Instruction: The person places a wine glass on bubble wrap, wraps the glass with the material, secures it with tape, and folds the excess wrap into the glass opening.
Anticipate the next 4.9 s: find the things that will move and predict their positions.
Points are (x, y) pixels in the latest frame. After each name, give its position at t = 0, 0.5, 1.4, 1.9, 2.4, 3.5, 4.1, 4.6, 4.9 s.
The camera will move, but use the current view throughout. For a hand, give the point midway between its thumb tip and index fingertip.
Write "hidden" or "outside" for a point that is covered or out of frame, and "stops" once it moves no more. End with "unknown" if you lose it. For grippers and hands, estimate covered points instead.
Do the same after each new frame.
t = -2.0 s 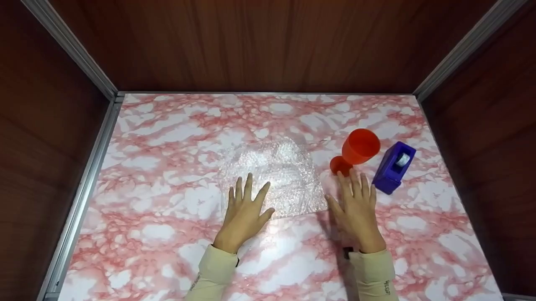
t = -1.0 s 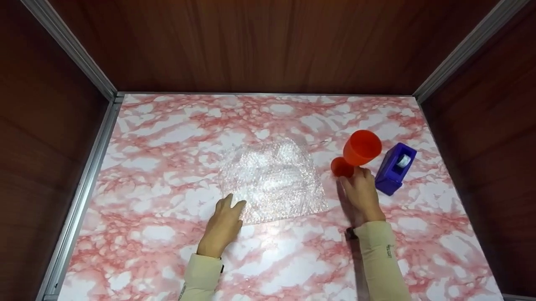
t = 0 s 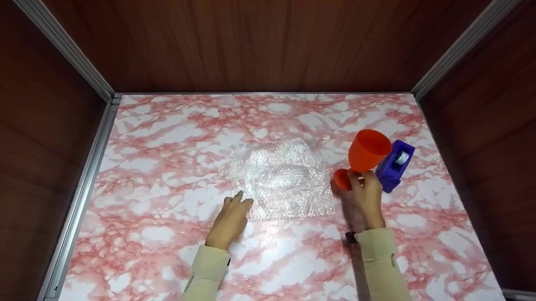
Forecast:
orange plastic wine glass: (363, 159) (355, 170) (294, 171) (265, 181) stops
clear bubble wrap sheet: (282, 180) (294, 181) stops
left hand: (251, 205) (266, 206) (260, 206) (252, 203) (256, 184) (266, 175) stops
right hand: (355, 170) (349, 181) (295, 193) (269, 202) (267, 202) (276, 182) stops

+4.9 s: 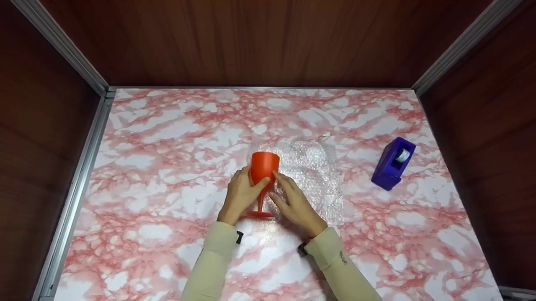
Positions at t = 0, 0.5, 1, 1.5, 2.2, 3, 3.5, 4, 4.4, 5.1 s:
clear bubble wrap sheet: (296, 181) (297, 179) (296, 178) (295, 177) (289, 177) (289, 178) (289, 177) (283, 176) stops
left hand: (264, 170) (259, 167) (265, 169) (269, 170) (271, 170) stops
right hand: (276, 179) (280, 181) (281, 178) (284, 178) (283, 178) (282, 176) (285, 174) (284, 175) (286, 176) (288, 176)

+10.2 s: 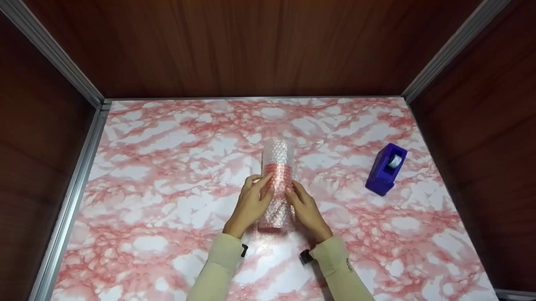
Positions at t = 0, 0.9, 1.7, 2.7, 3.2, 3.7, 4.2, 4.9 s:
orange plastic wine glass: (276, 192) (282, 192) (286, 192) stops
left hand: (277, 178) (285, 178) (292, 179) (294, 179) (292, 179) (287, 179) (282, 180) (279, 187)
right hand: (292, 180) (297, 185) (304, 184) stops

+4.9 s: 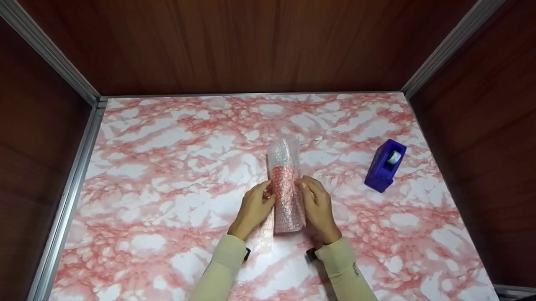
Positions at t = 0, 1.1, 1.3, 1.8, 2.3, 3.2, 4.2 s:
left hand: (277, 184) (286, 179) (291, 180) stops
right hand: (304, 181) (296, 184) (295, 184) (294, 185) (305, 183) (394, 173) (398, 168)

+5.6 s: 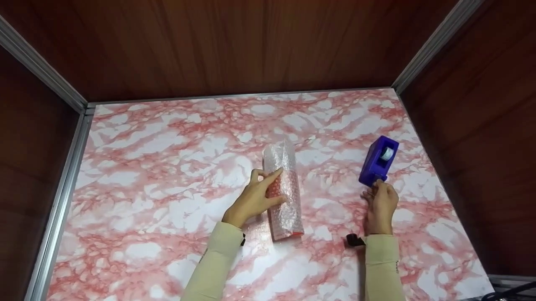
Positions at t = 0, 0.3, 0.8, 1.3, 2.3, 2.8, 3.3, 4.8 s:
piece of clear tape: (379, 176) (379, 176) (378, 177) (374, 182) (337, 181) (307, 178) (284, 177) (285, 178)
right hand: (381, 179) (379, 179) (379, 180) (374, 184) (342, 178) (313, 179) (287, 181) (295, 177)

